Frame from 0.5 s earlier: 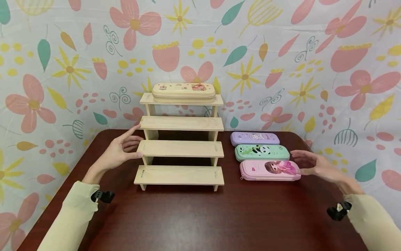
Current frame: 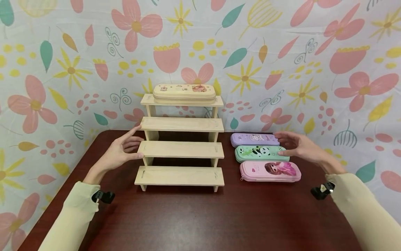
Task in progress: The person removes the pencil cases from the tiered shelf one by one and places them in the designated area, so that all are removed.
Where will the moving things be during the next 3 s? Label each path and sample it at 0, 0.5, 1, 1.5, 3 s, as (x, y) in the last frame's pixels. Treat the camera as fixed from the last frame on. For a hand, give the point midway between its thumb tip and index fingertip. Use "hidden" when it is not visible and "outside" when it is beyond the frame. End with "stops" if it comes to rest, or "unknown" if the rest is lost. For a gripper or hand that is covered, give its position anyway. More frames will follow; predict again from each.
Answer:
right hand: (282, 143) (254, 120) (230, 96) (216, 91) (215, 93)

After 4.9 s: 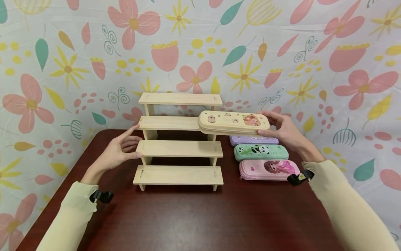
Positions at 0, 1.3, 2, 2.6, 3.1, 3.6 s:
cream pencil case with cartoon print: (234, 123) (273, 172) (283, 190) (282, 191) (281, 190) (279, 190)
right hand: (263, 123) (304, 173) (314, 188) (312, 189) (310, 189) (307, 188)

